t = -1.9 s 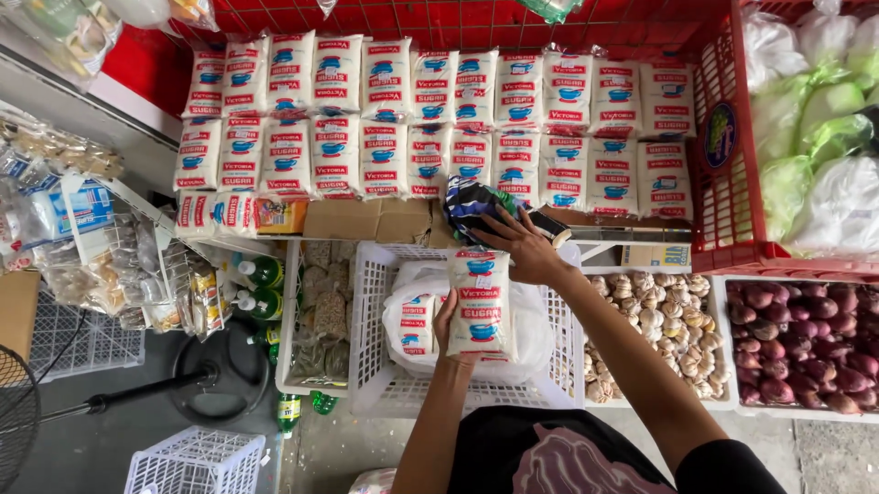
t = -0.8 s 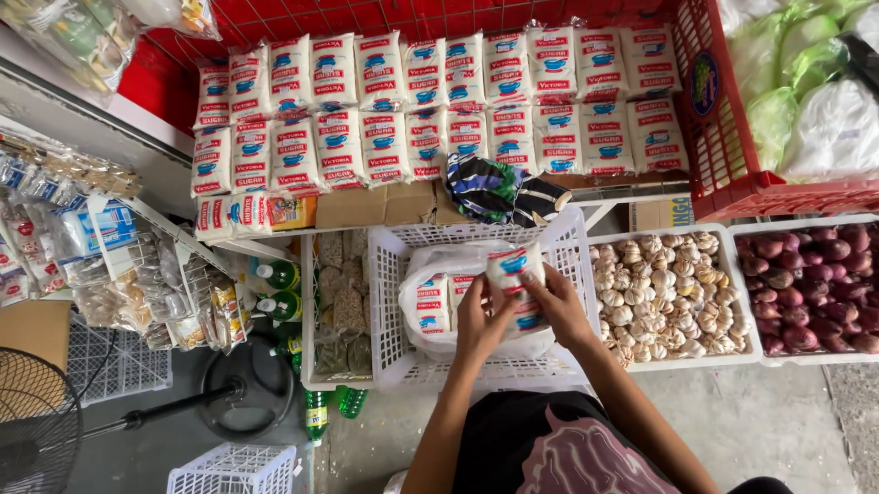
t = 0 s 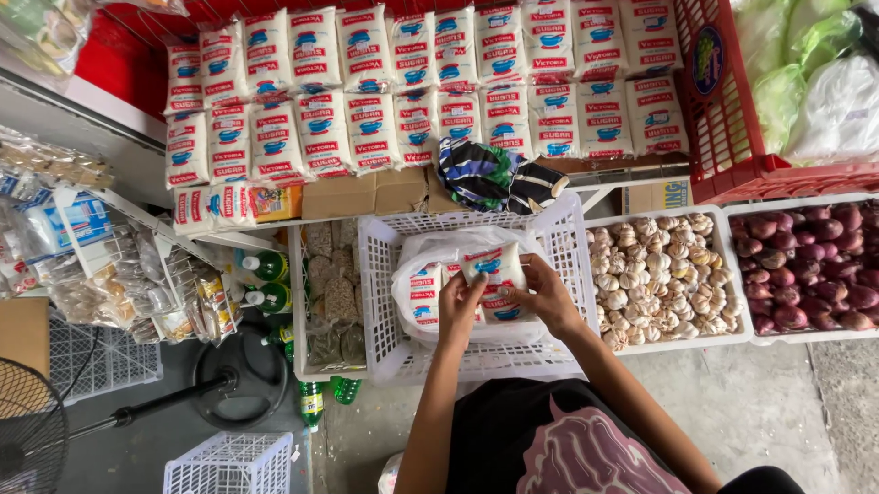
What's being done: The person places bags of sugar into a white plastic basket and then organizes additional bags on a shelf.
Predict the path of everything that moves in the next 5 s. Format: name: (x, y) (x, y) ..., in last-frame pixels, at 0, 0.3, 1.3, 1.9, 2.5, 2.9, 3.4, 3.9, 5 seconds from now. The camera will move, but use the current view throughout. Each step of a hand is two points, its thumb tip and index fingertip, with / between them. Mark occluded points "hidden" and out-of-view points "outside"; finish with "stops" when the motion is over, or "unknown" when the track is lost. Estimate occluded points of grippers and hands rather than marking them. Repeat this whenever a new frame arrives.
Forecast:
Victoria sugar bag: (496, 284) (500, 305) (501, 290) (508, 288) (511, 284) (510, 281) (509, 285) (503, 291) (503, 291)
left hand: (484, 277)/(487, 282) (481, 288)/(484, 300) (500, 333)/(493, 327) (503, 328)/(496, 327) (517, 327)/(503, 334) (517, 321)/(503, 316) (513, 318)/(502, 320) (504, 318)/(492, 318) (480, 270)/(466, 266)
right hand: (504, 291)/(506, 266) (505, 295)/(502, 294) (514, 288)/(509, 286) (525, 293)/(537, 284) (511, 301)/(527, 268) (512, 300)/(527, 268) (516, 302)/(517, 272) (505, 312)/(504, 274) (501, 222)/(496, 205)

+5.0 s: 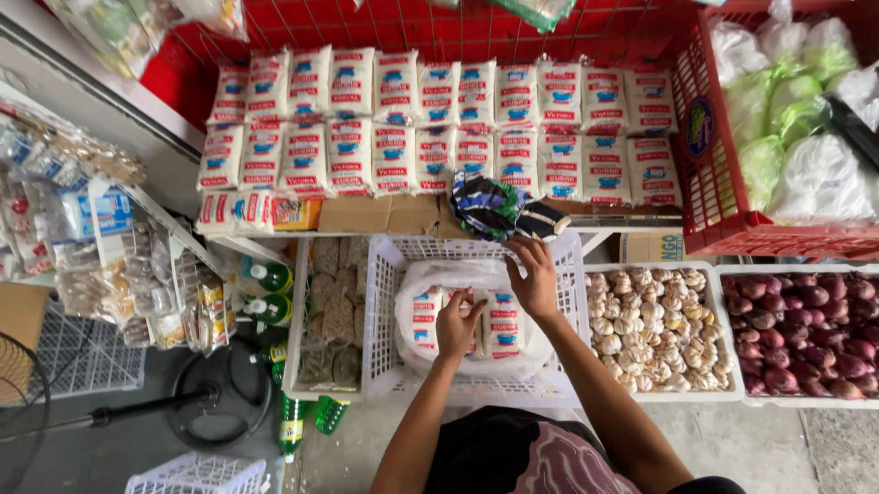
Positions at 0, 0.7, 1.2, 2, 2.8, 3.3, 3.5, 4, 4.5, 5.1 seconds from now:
patterned blue, green and black cloth: (503, 210) (505, 211) (503, 217) (492, 152) (508, 184) (531, 207) (550, 215) (609, 256) (656, 329) (696, 296)
Victoria sugar bag: (437, 93) (437, 93) (437, 93) (437, 93) (437, 93) (454, 60) (489, 122) (698, 247) (747, 361) (783, 396)
left hand: (484, 303)/(472, 298) (455, 179)/(456, 158) (469, 133)/(469, 104) (468, 126)/(463, 88) (461, 127)/(469, 103) (474, 120)/(467, 80) (467, 147)/(477, 153) (553, 224)/(584, 222) (586, 312)/(615, 305) (590, 297)/(632, 300)
right hand: (508, 259)/(505, 242) (483, 228)/(485, 210) (513, 212)/(514, 210) (451, 173)/(489, 126) (497, 210)/(496, 170) (533, 216)/(535, 205) (563, 212)/(562, 199) (584, 291)/(606, 259) (601, 309)/(646, 283) (693, 309)/(700, 302)

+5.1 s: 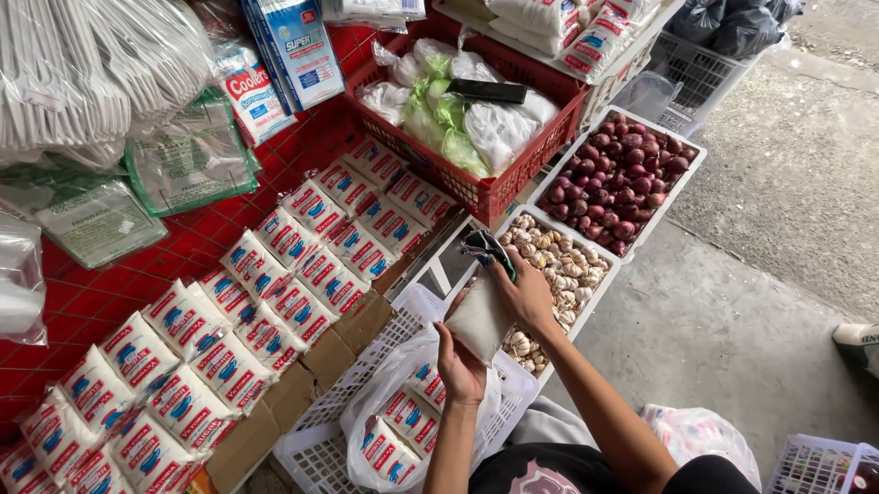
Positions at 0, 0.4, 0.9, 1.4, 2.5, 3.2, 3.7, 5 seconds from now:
patterned blue, green and black cloth: (489, 252) (505, 267) (499, 271) (506, 270) (453, 288) (461, 330) (445, 291) (380, 299)
Victoria sugar bag: (481, 316) (487, 312) (516, 294) (526, 297) (476, 351) (435, 307) (394, 362) (441, 394)
left hand: (434, 323)/(461, 294) (430, 319)/(460, 295) (522, 314)/(500, 285) (470, 334)/(450, 297) (447, 315)/(470, 289) (408, 317)/(438, 298) (356, 369)/(365, 344) (405, 396)/(427, 377)
right hand: (495, 262)/(499, 251) (516, 270)/(510, 274) (555, 285)/(519, 286) (543, 288)/(524, 291) (456, 317)/(442, 280) (478, 365)/(460, 340) (466, 312)/(440, 298) (443, 380)/(450, 393)

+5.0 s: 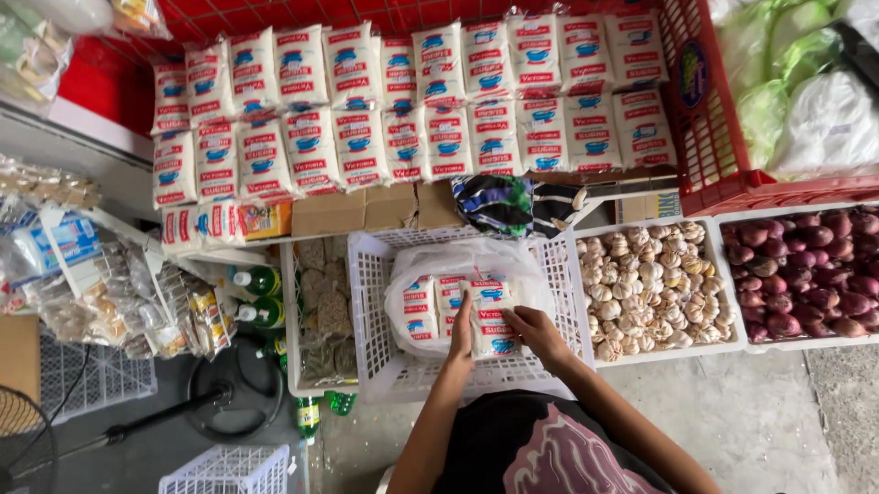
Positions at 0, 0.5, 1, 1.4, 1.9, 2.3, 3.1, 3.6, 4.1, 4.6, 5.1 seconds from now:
Victoria sugar bag: (492, 317) (482, 334) (470, 331) (449, 290) (443, 285) (442, 279) (440, 279) (444, 298) stops
left hand: (464, 292)/(491, 292) (479, 316)/(486, 316) (477, 315)/(476, 311) (447, 296)/(443, 294) (464, 322)/(446, 315) (457, 327)/(448, 318) (463, 322)/(438, 306) (471, 313)/(466, 267) (471, 322)/(466, 273) (466, 260)/(465, 234) (487, 221)/(497, 209)
right hand: (506, 311)/(499, 323) (494, 329)/(503, 316) (497, 327)/(500, 337) (478, 291)/(478, 300) (474, 298)/(482, 307) (468, 301)/(480, 292) (472, 303)/(471, 264) (489, 318)/(481, 265) (486, 327)/(481, 272) (500, 236)/(491, 198) (506, 234)/(505, 202)

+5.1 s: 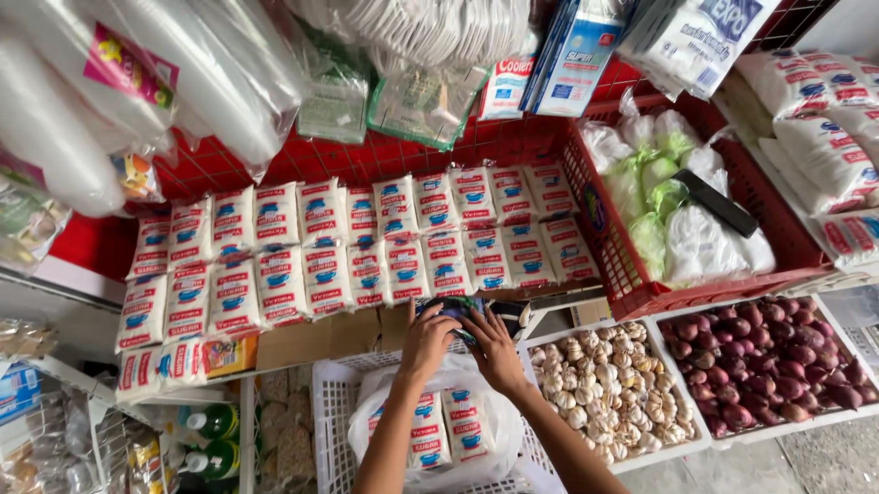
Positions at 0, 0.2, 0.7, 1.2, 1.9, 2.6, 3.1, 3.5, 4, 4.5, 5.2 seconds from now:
patterned blue, green and black cloth: (474, 316) (480, 316) (519, 265) (498, 260) (492, 274) (540, 319) (582, 323) (555, 357) (590, 340) (575, 367) (580, 371)
Victoria sugar bag: (434, 203) (434, 203) (434, 203) (434, 203) (448, 200) (470, 269) (526, 317) (591, 354) (550, 398) (550, 407) (555, 416)
left hand: (450, 333)/(457, 321) (472, 306)/(475, 297) (467, 222)/(462, 201) (468, 235)/(469, 197) (464, 212)/(451, 184) (419, 265)/(452, 250) (472, 303)/(524, 297) (516, 350)/(553, 346) (527, 374)/(557, 377) (528, 372)/(560, 372) (554, 436)/(546, 421)
right hand: (468, 344)/(463, 314) (478, 329)/(483, 300) (528, 270)/(548, 256) (505, 269)/(531, 265) (495, 283)/(516, 269) (572, 313)/(551, 301) (560, 367)/(584, 328) (522, 388)/(532, 349) (595, 366)/(599, 347) (594, 374)/(592, 373) (607, 379)/(600, 376)

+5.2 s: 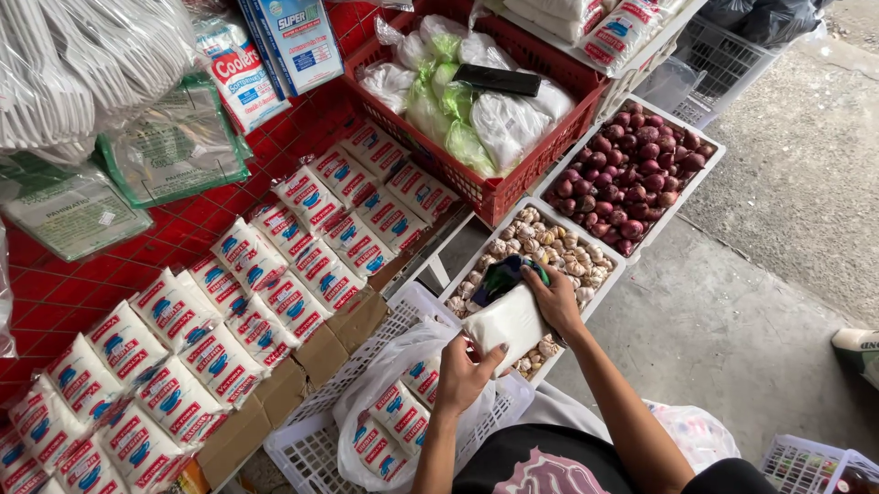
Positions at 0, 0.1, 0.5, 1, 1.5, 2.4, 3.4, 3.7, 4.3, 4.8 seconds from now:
patterned blue, green and black cloth: (505, 276) (509, 275) (497, 284) (505, 273) (441, 314) (492, 317) (429, 304) (398, 313) (349, 311) (354, 304)
Victoria sugar bag: (505, 327) (509, 327) (530, 328) (518, 311) (430, 291) (436, 319) (453, 373) (424, 376) (373, 409) (381, 405)
left hand: (504, 346)/(495, 338) (503, 348)/(495, 338) (515, 331)/(505, 307) (473, 295)/(461, 269) (427, 315)/(453, 296) (391, 313)/(427, 286) (415, 342)/(446, 320) (386, 364)/(414, 336) (341, 434)/(346, 391) (362, 429)/(371, 388)
right hand: (525, 268)/(521, 268) (532, 266)/(525, 271) (551, 300)/(520, 306) (548, 294)/(514, 299) (466, 358)/(438, 330) (517, 360)/(494, 334) (449, 314)/(420, 289) (411, 310)/(380, 293) (362, 334)/(330, 335) (398, 358)/(393, 343)

